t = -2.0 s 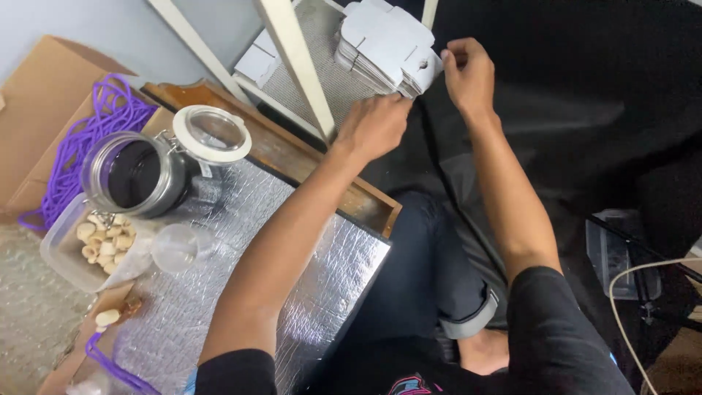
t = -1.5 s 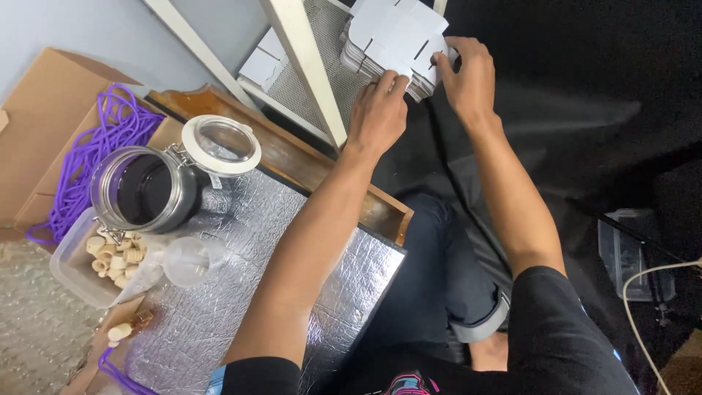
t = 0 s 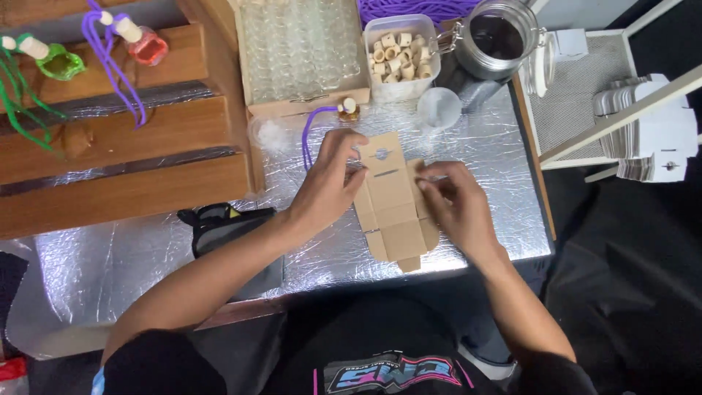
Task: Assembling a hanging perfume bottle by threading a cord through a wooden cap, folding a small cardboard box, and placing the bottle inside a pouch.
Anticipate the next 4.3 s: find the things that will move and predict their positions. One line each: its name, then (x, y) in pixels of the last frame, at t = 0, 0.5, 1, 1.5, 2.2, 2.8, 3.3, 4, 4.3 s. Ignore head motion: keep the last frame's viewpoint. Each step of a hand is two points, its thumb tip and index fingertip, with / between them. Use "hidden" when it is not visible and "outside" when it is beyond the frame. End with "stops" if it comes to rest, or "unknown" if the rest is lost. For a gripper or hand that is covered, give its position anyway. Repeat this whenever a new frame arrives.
small folding cardboard box: (392, 201) (369, 192) (359, 183) (356, 176) (356, 173) (357, 171) (358, 176) (361, 171) (361, 170)
left hand: (360, 172)/(363, 142) (353, 216)/(360, 179) (339, 202)/(346, 162) (342, 182)/(341, 152) (321, 164)/(335, 148) (313, 170)/(336, 143) (312, 177)/(333, 163) (342, 191)/(350, 174) (342, 191)/(341, 165)
right hand: (420, 185)/(422, 173) (370, 204)/(371, 169) (357, 198)/(357, 156) (340, 189)/(353, 133) (341, 182)/(349, 128) (350, 192)/(342, 147) (347, 186)/(348, 173) (369, 190)/(357, 173) (375, 172)/(362, 145)

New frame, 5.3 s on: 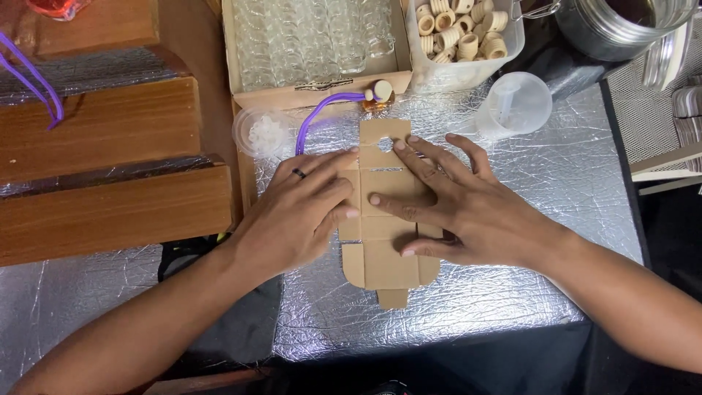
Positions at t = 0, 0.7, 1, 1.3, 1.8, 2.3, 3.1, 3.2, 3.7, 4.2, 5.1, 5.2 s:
left hand: (355, 212)/(342, 210) (327, 184)/(339, 150) (327, 181)/(331, 153) (330, 177)/(324, 160) (350, 203)/(354, 188) (355, 224)/(368, 198) (356, 217)/(364, 197) (357, 216)/(364, 197) (362, 220)/(365, 179) (361, 219)/(355, 156) (360, 219)/(359, 160) (360, 218)/(360, 160)
right hand: (409, 253)/(372, 203) (401, 246)/(371, 196) (400, 248)/(368, 200) (399, 239)/(370, 193) (399, 237)/(373, 190) (399, 238)/(371, 190) (398, 238)/(373, 186) (397, 237)/(372, 186) (398, 239)/(375, 187) (398, 240)/(375, 186) (451, 174)/(454, 176) (451, 178)/(453, 181)

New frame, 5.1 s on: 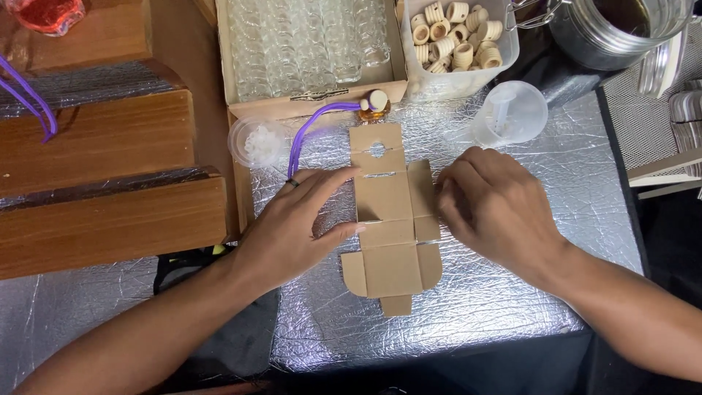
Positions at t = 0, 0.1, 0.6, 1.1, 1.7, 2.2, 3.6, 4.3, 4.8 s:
right hand: (447, 184)/(451, 186) (447, 188)/(450, 190) (427, 197)/(427, 184) (425, 218)/(411, 186) (418, 233)/(411, 186) (414, 231)/(411, 183) (414, 229)/(408, 166) (416, 231)/(409, 169) (415, 234)/(409, 172)

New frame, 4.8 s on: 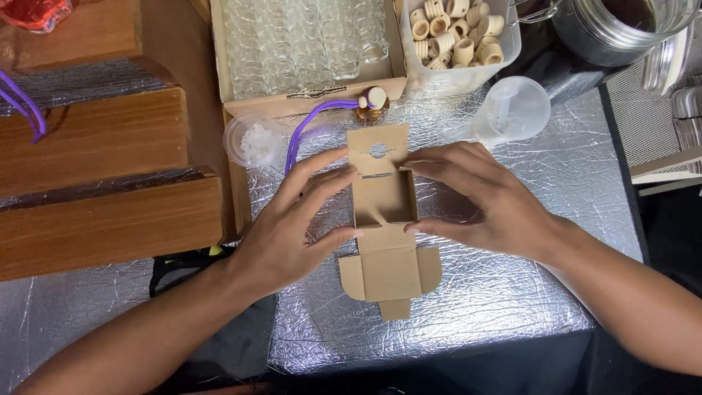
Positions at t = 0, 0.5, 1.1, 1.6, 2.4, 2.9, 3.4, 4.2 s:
left hand: (355, 231)/(356, 173) (354, 237)/(346, 169) (352, 233)/(347, 172) (353, 232)/(349, 172) (355, 232)/(364, 186) (355, 235)/(363, 182) (357, 242)/(354, 181) (371, 268)/(367, 189)
right hand: (414, 235)/(407, 172) (414, 239)/(410, 176) (417, 239)/(409, 171) (415, 234)/(408, 170) (407, 232)/(396, 185) (398, 239)/(400, 180) (387, 259)/(392, 181) (386, 266)/(372, 211)

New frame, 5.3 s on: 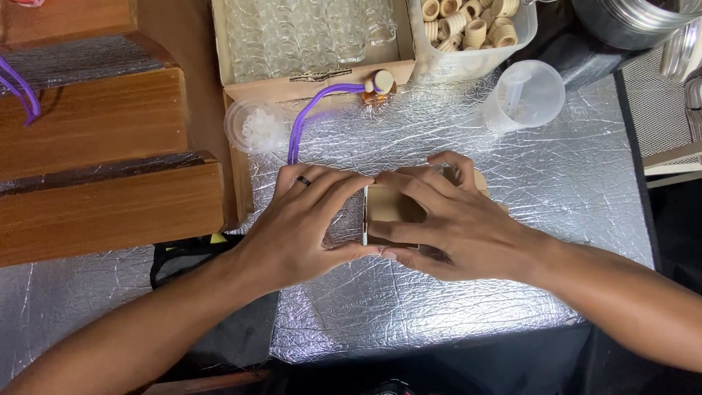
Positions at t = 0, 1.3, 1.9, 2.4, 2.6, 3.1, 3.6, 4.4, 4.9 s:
small folding cardboard box: (399, 213) (399, 215) (393, 172) (382, 158) (378, 168) (379, 166) (378, 192) (383, 162) (383, 154)
left hand: (378, 257)/(369, 179) (354, 209)/(350, 211) (341, 213)/(363, 158) (351, 203)/(361, 154) (347, 186)/(361, 162) (347, 191)/(351, 146) (343, 183)/(346, 164) (356, 212)/(346, 142) (355, 210)/(338, 148)
right hand: (389, 251)/(371, 234) (407, 248)/(398, 196) (420, 221)/(448, 173) (429, 182)/(413, 141) (424, 181)/(406, 157) (424, 190)/(413, 140) (423, 186)/(411, 156) (431, 196)/(416, 137) (421, 204)/(432, 147)

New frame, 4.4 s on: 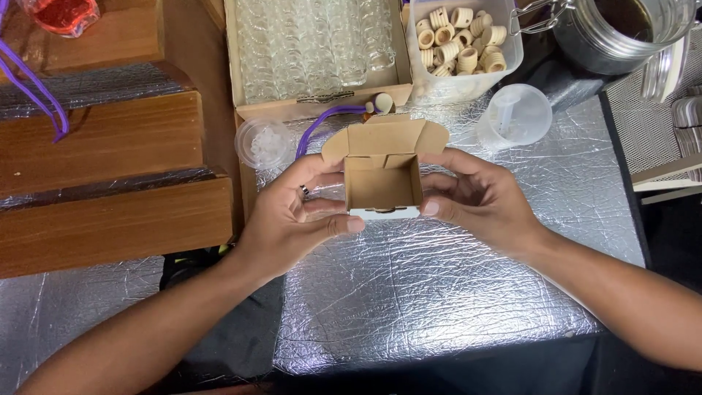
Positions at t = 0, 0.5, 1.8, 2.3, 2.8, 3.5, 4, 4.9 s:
small folding cardboard box: (383, 178) (383, 170) (384, 191) (385, 188) (383, 195) (386, 200) (386, 201) (377, 189)
left hand: (358, 224)/(348, 160) (357, 222)/(341, 165) (360, 233)/(346, 156) (358, 231)/(353, 193) (360, 233)/(340, 165) (363, 241)/(339, 177) (363, 242)/(353, 175) (355, 227)/(319, 181)
right hand: (428, 210)/(414, 154) (419, 217)/(428, 163) (426, 234)/(418, 156) (419, 230)/(420, 163) (433, 218)/(442, 204) (403, 242)/(387, 198) (385, 256)/(377, 191) (496, 183)/(504, 174)

